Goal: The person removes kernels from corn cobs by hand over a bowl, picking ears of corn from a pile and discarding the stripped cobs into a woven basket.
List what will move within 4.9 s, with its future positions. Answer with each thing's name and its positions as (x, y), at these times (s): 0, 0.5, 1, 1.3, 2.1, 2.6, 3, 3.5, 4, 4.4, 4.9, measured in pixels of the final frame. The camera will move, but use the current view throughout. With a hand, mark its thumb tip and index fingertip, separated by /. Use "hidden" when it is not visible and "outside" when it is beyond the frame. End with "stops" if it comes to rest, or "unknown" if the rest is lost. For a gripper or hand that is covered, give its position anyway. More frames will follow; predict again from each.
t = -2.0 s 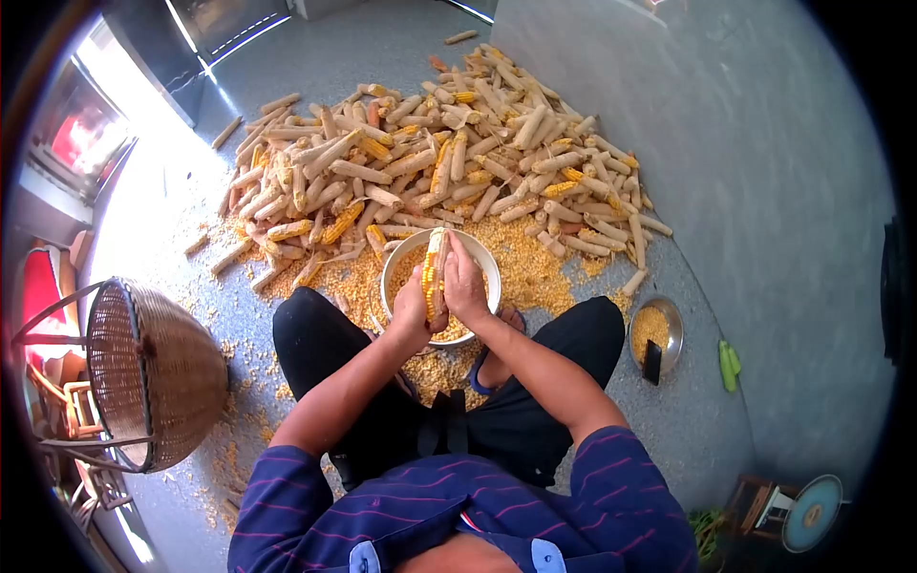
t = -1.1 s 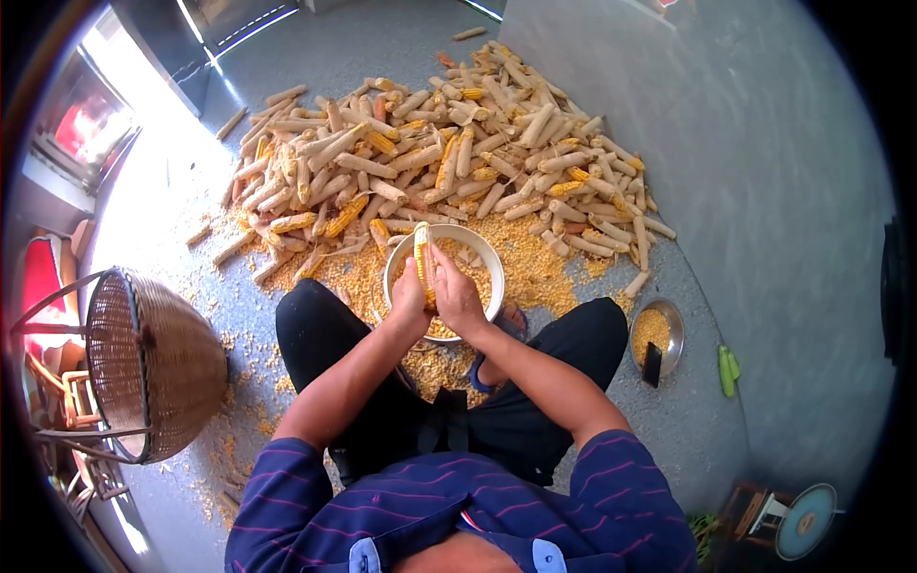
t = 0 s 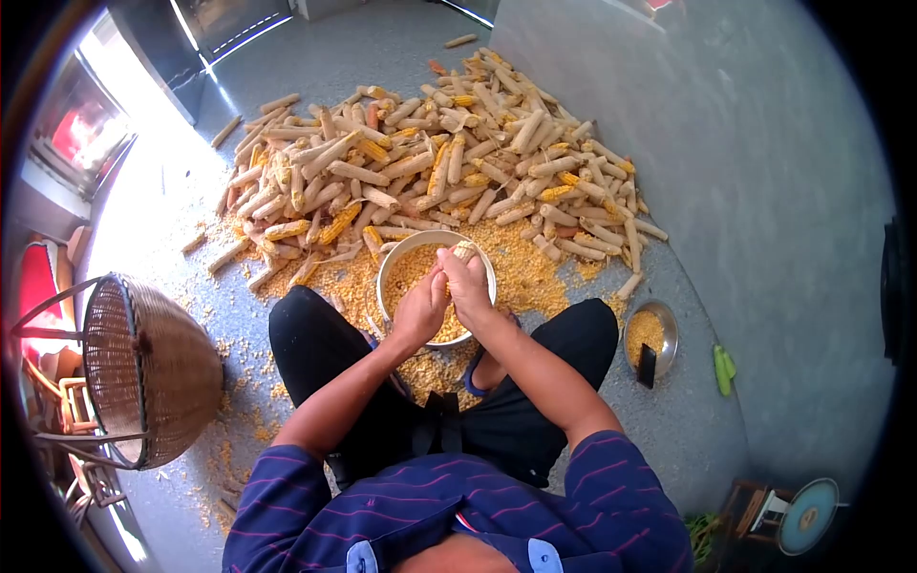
partly shelled corn cob: (451, 271) (450, 268) (459, 275) (454, 291) (458, 283) (466, 268) (464, 274) (448, 270) (457, 277) (448, 276) (212, 281)
left hand: (441, 275)/(444, 266) (439, 272)/(446, 292) (454, 272)/(456, 294) (437, 270)/(454, 292) (435, 272)/(448, 292) (436, 273)/(439, 269) (453, 289)/(461, 264) (420, 256)/(447, 268) (461, 307)/(457, 275) (459, 312)/(459, 305) (236, 298)/(238, 306)
right hand: (445, 250)/(443, 257) (436, 256)/(445, 250) (463, 233)/(464, 241) (458, 238)/(462, 243) (473, 230)/(474, 244) (487, 232)/(480, 243) (469, 245)/(462, 249) (472, 227)/(464, 239) (466, 226)/(463, 236) (432, 264)/(433, 267) (487, 225)/(480, 234)

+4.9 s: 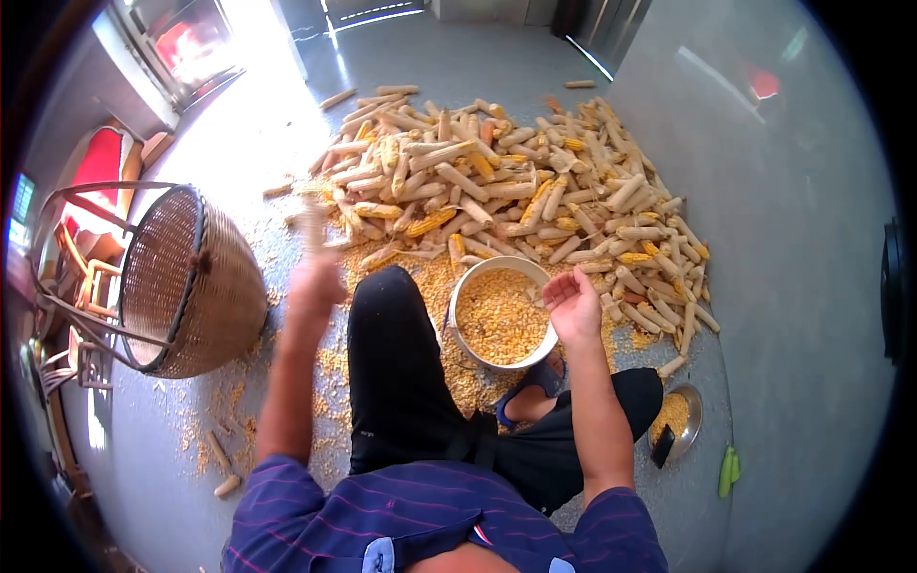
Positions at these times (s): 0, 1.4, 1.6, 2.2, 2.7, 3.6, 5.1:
yellow ear of corn: (457, 252) (428, 223) (485, 206) (526, 289) (533, 301) (524, 311) (527, 299)
left hand: (332, 256)/(330, 265) (427, 237)/(418, 237) (474, 223)/(474, 235) (505, 290)/(528, 315) (533, 330)/(524, 326) (520, 343)/(511, 342) (518, 318)/(510, 305)
right hand: (578, 271)/(571, 277) (555, 277)/(547, 278) (548, 250)/(544, 232) (552, 274)/(539, 262) (553, 268)/(545, 266) (535, 274)/(538, 285) (512, 287)/(511, 279)

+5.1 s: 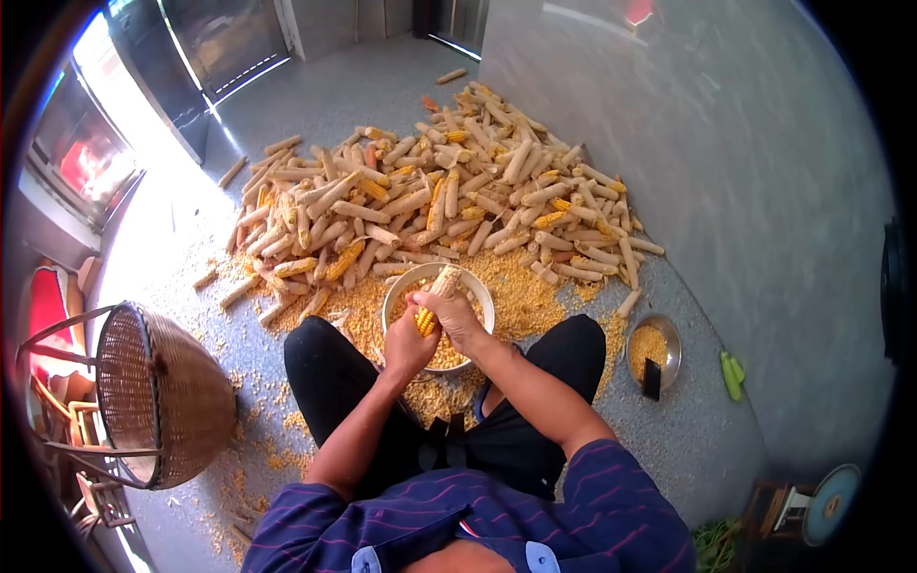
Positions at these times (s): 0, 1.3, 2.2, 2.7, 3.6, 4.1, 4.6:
yellow ear of corn: (436, 299) (448, 306) (449, 316) stops
left hand: (437, 320)/(426, 310) (431, 304)/(443, 310) (443, 308)/(442, 324) (437, 298)/(455, 312) (438, 307)/(450, 339) stops
right hand: (419, 294)/(417, 287) (463, 255)/(447, 268) (454, 267)/(449, 280) (444, 272)/(442, 282) (444, 281)/(449, 287) (447, 285)/(450, 292) (447, 288)/(449, 296)

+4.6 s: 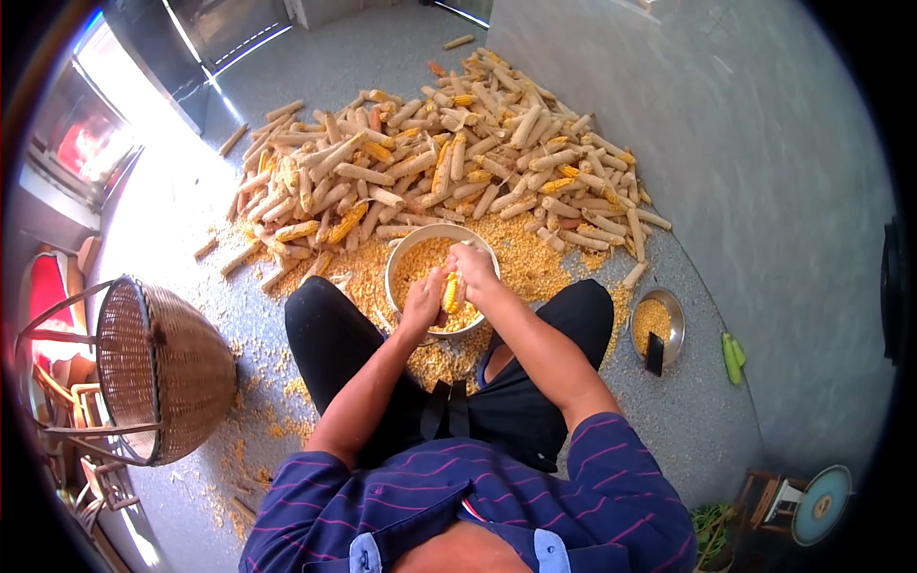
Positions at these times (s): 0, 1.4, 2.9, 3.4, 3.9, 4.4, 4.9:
yellow ear of corn: (454, 285) (457, 273) (446, 262) (439, 259) (196, 274) hidden hidden
left hand: (440, 265)/(451, 300) (452, 271)/(446, 282) (436, 270)/(433, 276) (421, 256)/(439, 263) (203, 290)/(216, 295) (219, 263)/(227, 262) (386, 201)/(390, 191)
right hand: (452, 249)/(454, 257) (464, 239)/(463, 248) (441, 245)/(438, 247) (441, 240)/(441, 225) (449, 229)/(438, 228) (435, 222)/(422, 221) (445, 233)/(434, 230)

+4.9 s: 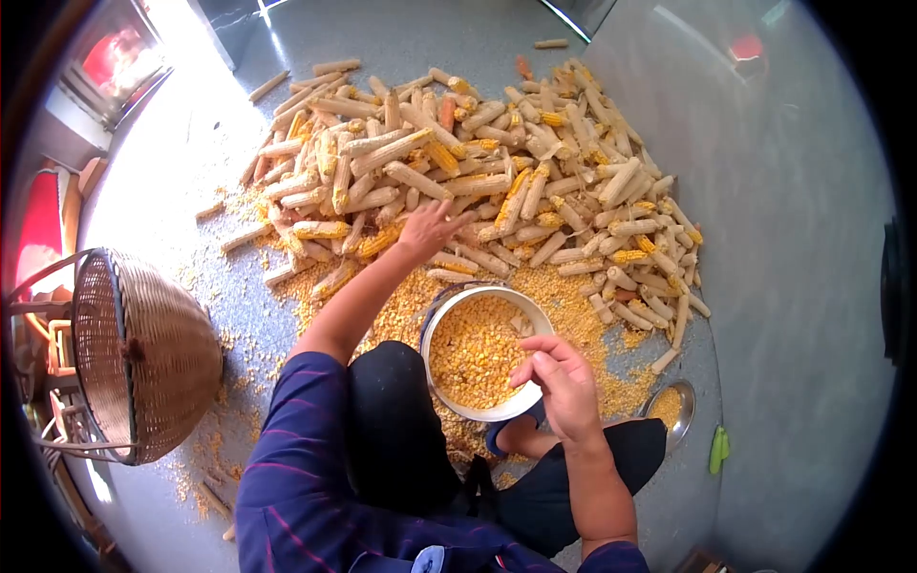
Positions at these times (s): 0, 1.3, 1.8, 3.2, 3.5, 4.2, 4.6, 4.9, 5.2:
long bare corn cob: hidden (420, 376) (96, 425) hidden hidden hidden hidden hidden hidden
half-shelled corn ear with husk strand: hidden hidden hidden (473, 360) (488, 368) (490, 371) (493, 377) (496, 379) (497, 386)
left hand: (442, 228)/(449, 216) (374, 450)/(399, 437) (89, 372)/(91, 382) (425, 298)/(461, 296) (479, 320)/(489, 323) (484, 320)/(494, 321) (488, 324)/(499, 328) (482, 324)/(500, 329) (489, 333)/(512, 338)
right hand: (538, 357)/(524, 346) (613, 318)/(595, 304) (583, 336)/(576, 326) (485, 410)/(510, 369) (504, 360)/(490, 362) (516, 368)/(491, 375) (510, 364)/(501, 372) (513, 361)/(499, 357) (520, 348)/(511, 343)

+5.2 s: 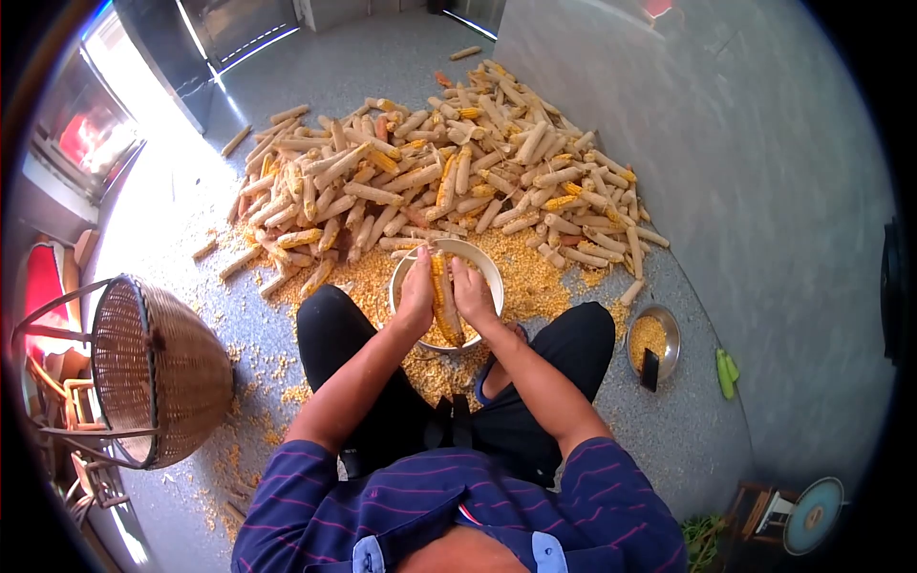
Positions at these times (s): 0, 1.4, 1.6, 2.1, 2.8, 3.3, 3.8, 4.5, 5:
half-shelled corn ear with husk strand: (443, 298) (442, 301) (439, 302) (441, 302) (433, 266) (446, 269) (446, 272) (451, 267) (452, 262)
left hand: (418, 248)/(442, 254) (427, 251)/(445, 256) (423, 253)/(445, 267) (425, 249)/(442, 260) (420, 236)/(422, 236) (431, 241)/(442, 240) (418, 236)/(429, 253) (437, 249)/(437, 241) (443, 253)/(445, 239)
right hand: (452, 263)/(450, 269) (445, 266)/(439, 258) (446, 263)/(442, 260) (447, 264)/(435, 261) (430, 283)/(446, 259) (436, 278)/(439, 253) (438, 288)/(445, 260) (442, 287)/(441, 259) (463, 271)/(445, 251)

